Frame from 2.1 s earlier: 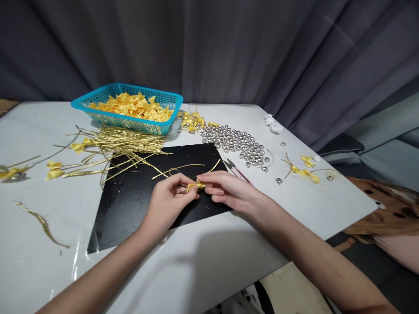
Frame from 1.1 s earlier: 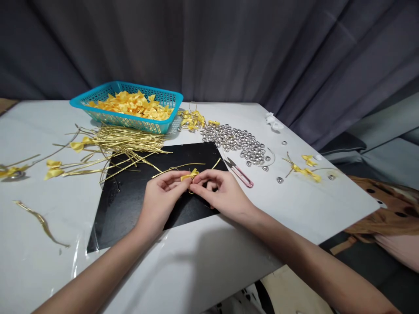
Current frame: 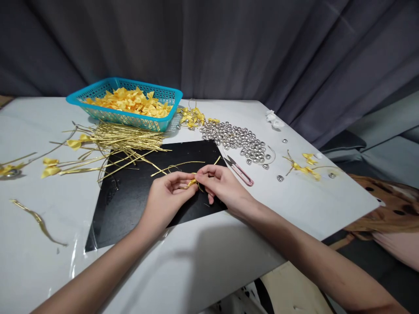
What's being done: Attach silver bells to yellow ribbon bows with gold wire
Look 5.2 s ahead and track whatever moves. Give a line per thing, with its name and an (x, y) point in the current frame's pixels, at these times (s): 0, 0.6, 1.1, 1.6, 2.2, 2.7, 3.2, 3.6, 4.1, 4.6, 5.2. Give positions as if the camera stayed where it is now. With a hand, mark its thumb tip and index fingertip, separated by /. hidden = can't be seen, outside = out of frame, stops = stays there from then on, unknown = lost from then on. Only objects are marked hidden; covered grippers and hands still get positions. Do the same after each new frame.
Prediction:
yellow ribbon bow with gold wire and silver bell: (192, 181) (189, 175) stops
left hand: (203, 186)/(199, 179) (195, 174)/(195, 177) (196, 175)/(192, 175) (196, 174)/(193, 175) (194, 174)/(193, 177) (195, 174)/(191, 176) (196, 175)/(182, 167) (195, 173)/(186, 170) (194, 176)/(188, 175) stops
right hand: (194, 175)/(196, 179) (194, 174)/(196, 170) (187, 181)/(194, 186) (191, 181)/(194, 179) (193, 173)/(195, 178) (188, 182)/(191, 181) (194, 174)/(194, 178) (191, 180)/(195, 177) (193, 177)/(195, 178) (190, 182)/(188, 183) (194, 179)/(193, 183)

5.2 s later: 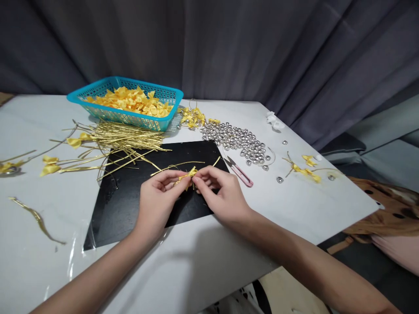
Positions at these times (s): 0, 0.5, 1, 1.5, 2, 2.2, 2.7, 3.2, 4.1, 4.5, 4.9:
left hand: (193, 176)/(188, 175) (194, 180)/(185, 180) (197, 180)/(189, 176) (200, 187)/(193, 182) (199, 183)/(192, 180) (199, 183)/(192, 182) (193, 175)/(188, 172) (200, 178)/(193, 175) (193, 171)/(191, 171) (191, 171)/(188, 170) (188, 170)/(190, 170)
right hand: (194, 179)/(192, 183) (192, 180)/(192, 184) (195, 176)/(193, 178) (194, 171)/(196, 177) (193, 177)/(196, 180) (195, 176)/(194, 181) (197, 180)/(197, 187) (199, 178)/(196, 182) (192, 183)/(197, 182) (190, 193)/(199, 184) (192, 188)/(198, 176)

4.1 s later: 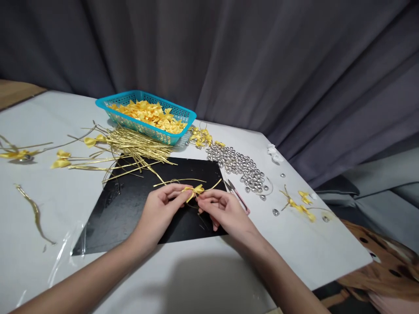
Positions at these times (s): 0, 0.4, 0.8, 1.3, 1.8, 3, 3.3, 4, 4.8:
right hand: (193, 201)/(197, 201) (189, 211)/(198, 203) (191, 206)/(198, 194) (190, 208)/(198, 200) (200, 225)/(198, 229) (191, 199)/(192, 208) (196, 194)/(195, 198) (194, 194)/(196, 198) (199, 192)/(197, 190)

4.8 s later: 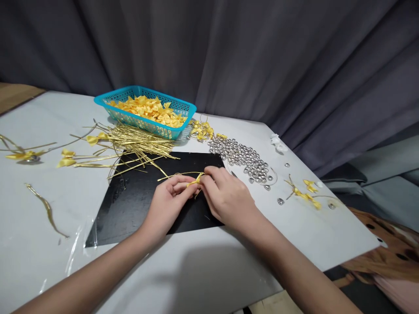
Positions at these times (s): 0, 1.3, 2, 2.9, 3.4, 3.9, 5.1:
left hand: (201, 183)/(196, 183) (203, 185)/(196, 180) (201, 189)/(193, 187) (195, 191)/(192, 189) (196, 190)/(191, 187) (196, 191)/(192, 184) (200, 186)/(191, 183)
right hand: (203, 184)/(201, 183) (197, 183)/(199, 187) (192, 177)/(197, 181) (198, 177)/(196, 181) (195, 180)/(197, 185) (194, 175)/(197, 182) (188, 177)/(197, 179)

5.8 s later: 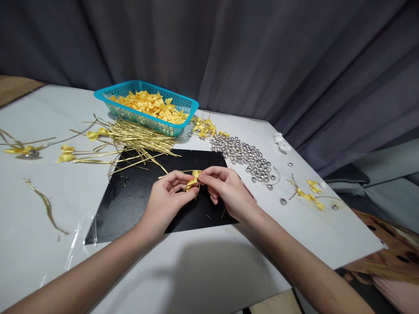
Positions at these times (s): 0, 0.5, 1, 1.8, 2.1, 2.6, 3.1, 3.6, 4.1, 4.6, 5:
yellow ribbon bow with gold wire and silver bell: (194, 180) (193, 180) (194, 180) (190, 177) (191, 176) (197, 188) (194, 179) (195, 179) (193, 176) (192, 176) (193, 180)
left hand: (202, 189)/(195, 182) (200, 190)/(194, 183) (201, 191)/(195, 184) (188, 173)/(187, 175) (190, 173)/(190, 177) (197, 182)/(195, 187) (193, 176)/(191, 184) (196, 177)/(194, 182) (197, 176)/(196, 178) (198, 179)/(190, 179) (202, 184)/(193, 184)
right hand: (196, 174)/(199, 179) (196, 174)/(201, 182) (195, 176)/(199, 183) (197, 174)/(200, 183) (210, 170)/(213, 175) (223, 186)/(216, 196) (194, 187)/(195, 198) (194, 186)/(191, 197) (198, 181)/(198, 185) (198, 183)/(196, 189) (198, 175)/(200, 181)

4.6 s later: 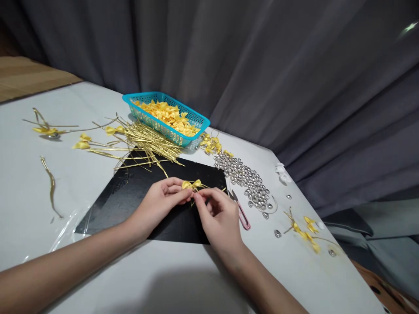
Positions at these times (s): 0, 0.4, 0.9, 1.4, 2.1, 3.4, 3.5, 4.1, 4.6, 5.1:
yellow ribbon bow with gold wire and silver bell: (192, 186) (192, 190) (193, 192) (193, 194) (191, 196) (195, 187) (195, 186) (196, 184) (198, 189) (196, 191)
left hand: (197, 190)/(189, 188) (200, 195)/(192, 194) (200, 198)/(191, 196) (198, 202)/(191, 202) (197, 206)/(192, 203) (197, 192)/(195, 188) (197, 190)/(194, 188) (196, 191)/(194, 187) (199, 197)/(196, 195) (199, 197)/(197, 199)
right hand: (196, 194)/(193, 200) (199, 187)/(199, 193) (199, 186)/(200, 193) (198, 188)/(197, 194) (200, 195)/(195, 205) (200, 193)/(199, 201) (197, 192)/(196, 198) (197, 188)/(196, 194) (201, 193)/(200, 205) (200, 198)/(196, 209)

